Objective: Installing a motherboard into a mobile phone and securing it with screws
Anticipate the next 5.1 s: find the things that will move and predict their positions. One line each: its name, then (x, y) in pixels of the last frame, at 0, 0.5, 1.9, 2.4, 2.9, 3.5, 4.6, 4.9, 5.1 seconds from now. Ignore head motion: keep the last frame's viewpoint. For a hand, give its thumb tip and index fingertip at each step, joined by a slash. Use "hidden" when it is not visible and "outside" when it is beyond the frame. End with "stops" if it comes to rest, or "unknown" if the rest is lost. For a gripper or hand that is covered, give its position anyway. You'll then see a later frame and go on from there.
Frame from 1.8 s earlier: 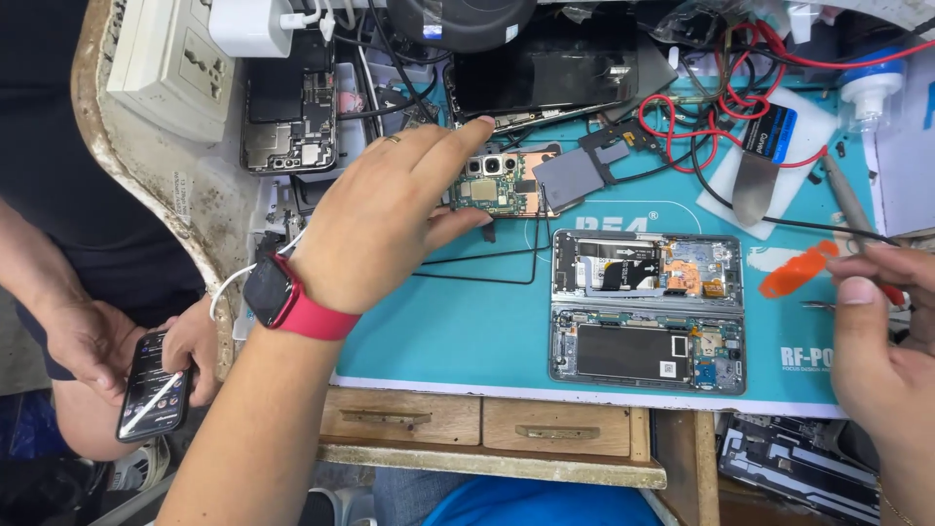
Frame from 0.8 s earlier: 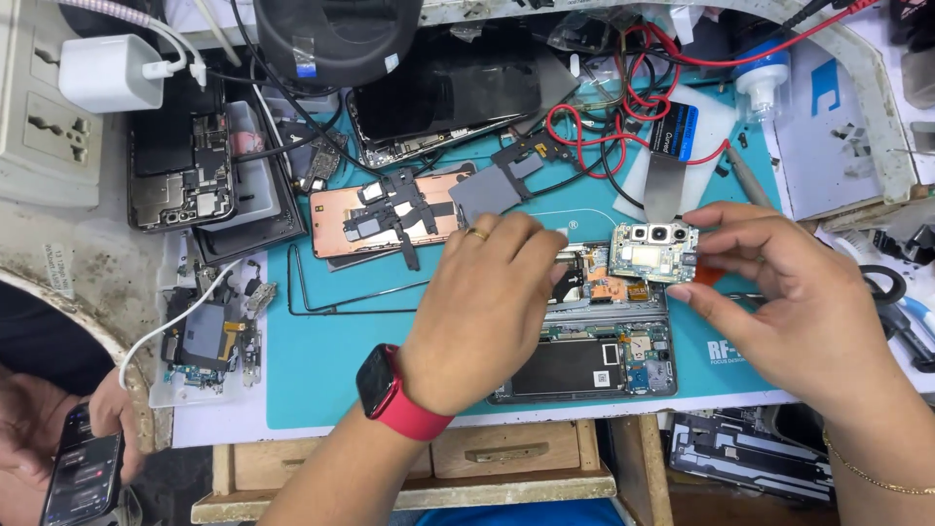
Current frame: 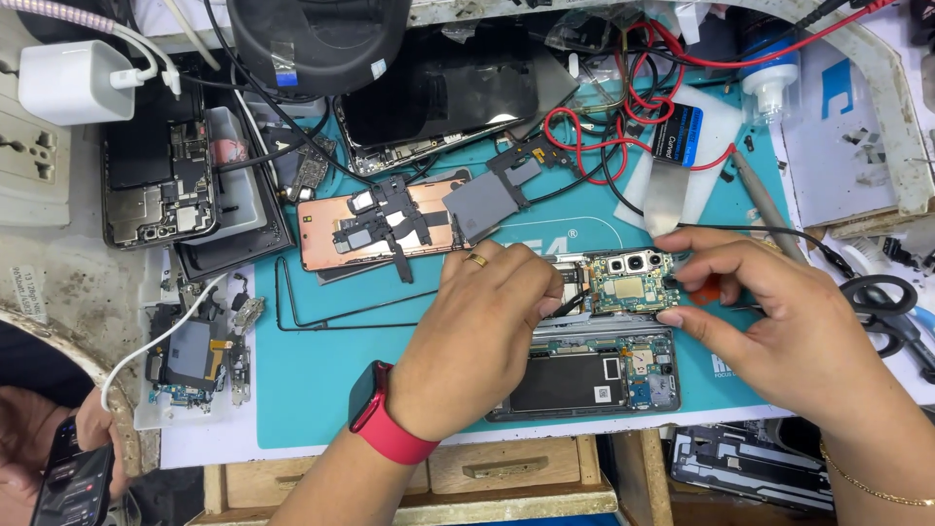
left hand: (532, 293)/(542, 314) (548, 281)/(555, 264) (575, 293)/(551, 294) (579, 297)/(551, 291) (577, 299)/(553, 293) stops
right hand: (671, 318)/(689, 288) (664, 321)/(676, 286) (684, 308)/(671, 276) (708, 315)/(693, 305) (707, 300)/(681, 295) (718, 328)/(695, 325) (706, 321)/(676, 318) (701, 325)/(658, 330) (699, 322)/(656, 330)

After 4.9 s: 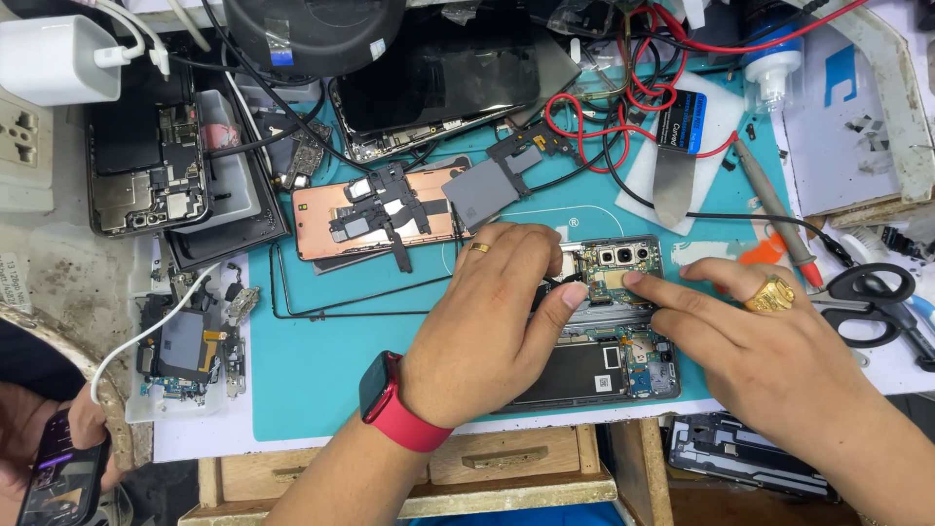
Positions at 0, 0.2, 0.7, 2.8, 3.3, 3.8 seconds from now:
left hand: (578, 285)/(549, 286) (575, 286)/(552, 285) (562, 280)/(567, 247) (561, 311)/(564, 286) (642, 315)/(642, 300) (845, 268)/(870, 273)

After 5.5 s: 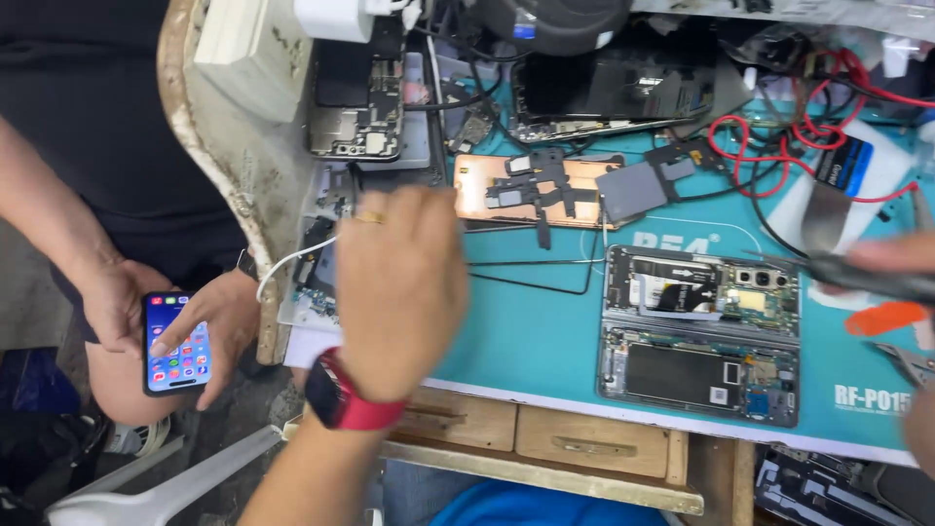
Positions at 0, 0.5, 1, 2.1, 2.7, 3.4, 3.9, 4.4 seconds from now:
gray and black precision screwdriver: (865, 278) (484, 145) (462, 145) (444, 150) (447, 141) (839, 178) (864, 225) (867, 226)
left hand: (434, 225)/(451, 200) (410, 232)/(422, 177) (408, 227)/(418, 178) (367, 231)/(382, 195) (357, 231)/(374, 196) (544, 251)/(572, 209) (723, 249)/(755, 212) (690, 217)/(702, 233)
right hand: (906, 317)/(841, 249) (500, 146)/(479, 132) (474, 142)/(458, 134) (459, 146)/(438, 141) (460, 129)/(456, 124) (876, 168)/(892, 161) (901, 220)/(908, 215) (906, 222)/(909, 217)

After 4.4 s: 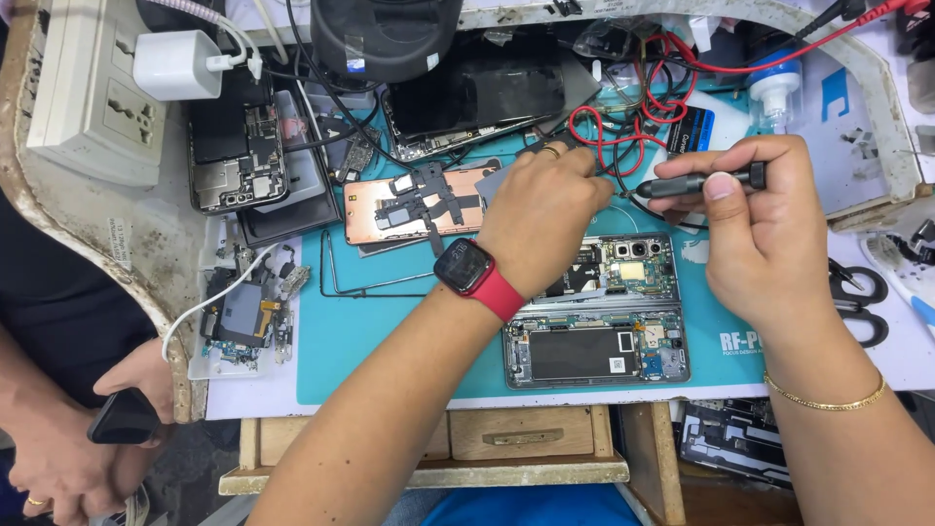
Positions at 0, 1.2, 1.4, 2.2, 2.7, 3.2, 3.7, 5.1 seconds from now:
gray and black precision screwdriver: (692, 183) (696, 193) (689, 195) (657, 242) (663, 244) (663, 244) (751, 257) (724, 287)
left hand: (568, 199)/(581, 213) (529, 215)/(601, 178) (520, 213)/(595, 172) (559, 259)/(552, 260) (561, 256)/(554, 260) (563, 255)/(555, 259) (598, 320)/(603, 284) (603, 337)/(605, 278)
right hand: (717, 174)/(725, 168) (720, 181)/(730, 174) (712, 187)/(719, 179) (684, 243)/(696, 231) (693, 243)/(701, 230) (689, 244)/(701, 231) (760, 255)/(785, 217) (681, 301)/(720, 276)

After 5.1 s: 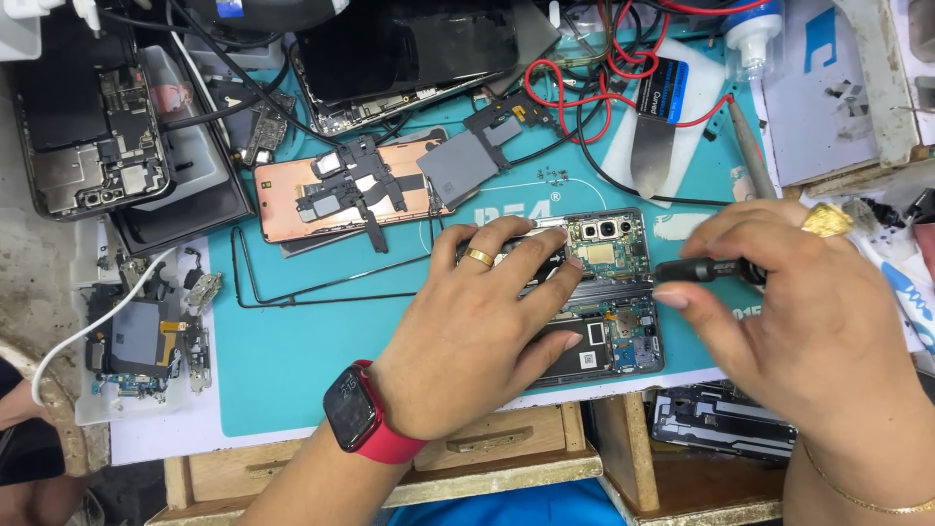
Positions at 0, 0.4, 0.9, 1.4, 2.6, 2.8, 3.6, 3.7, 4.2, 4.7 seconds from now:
gray and black precision screwdriver: (704, 270) (719, 262) (725, 263) (707, 269) (752, 194) (696, 184) (685, 174) (690, 176) (716, 189) (713, 191)
left hand: (574, 335)/(574, 268) (574, 334)/(573, 270) (574, 335)/(572, 268) (575, 336)/(574, 267) (514, 199)/(593, 114) (527, 205)/(602, 124) (564, 181)/(562, 180) (542, 180)/(558, 196) (589, 193)/(553, 204) (592, 193)/(548, 208)
right hand: (658, 289)/(698, 256) (687, 277)/(735, 240) (696, 276)/(736, 245) (670, 282)/(725, 244) (739, 190)/(809, 180) (700, 188)/(741, 179) (689, 167)/(734, 149) (697, 167)/(741, 150) (731, 179)/(777, 168) (725, 181)/(772, 170)

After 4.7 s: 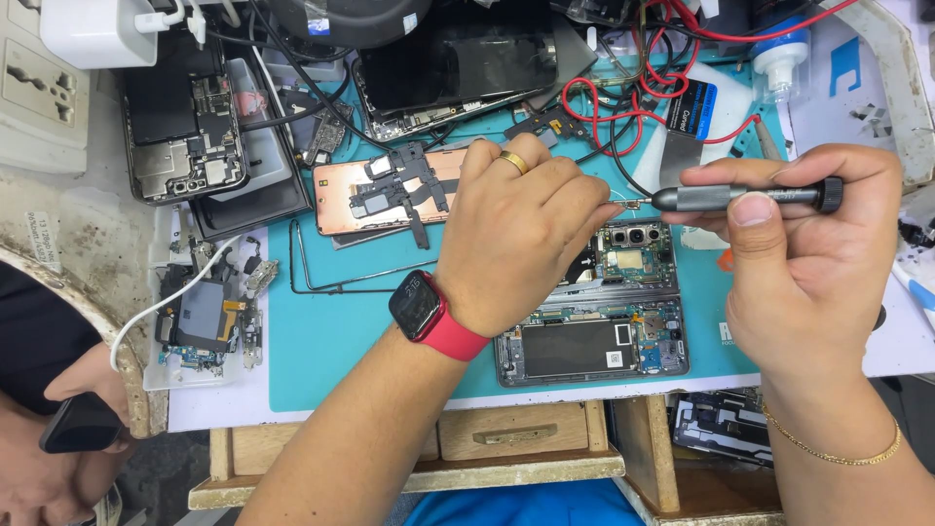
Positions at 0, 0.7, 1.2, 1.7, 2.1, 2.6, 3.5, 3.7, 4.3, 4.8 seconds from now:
gray and black precision screwdriver: (738, 197) (690, 213) (666, 211) (656, 199) (667, 198) (690, 178) (696, 188) (694, 193) (693, 196) (701, 194)
left hand: (624, 198)/(581, 211) (551, 248)/(573, 240) (545, 242)/(575, 229) (534, 246)/(571, 225) (533, 246)/(569, 225) (520, 229)/(547, 198) (564, 235)/(566, 208) (574, 238)/(568, 232) (570, 232)/(559, 238) (576, 241)/(569, 215)
right hand: (749, 189)/(793, 179) (690, 220)/(723, 171) (665, 224)/(675, 169) (638, 219)/(659, 166) (632, 218)/(685, 171) (668, 173)/(723, 154) (687, 181)/(745, 160) (691, 188)/(746, 163) (689, 190)/(742, 166) (696, 191)/(752, 165)

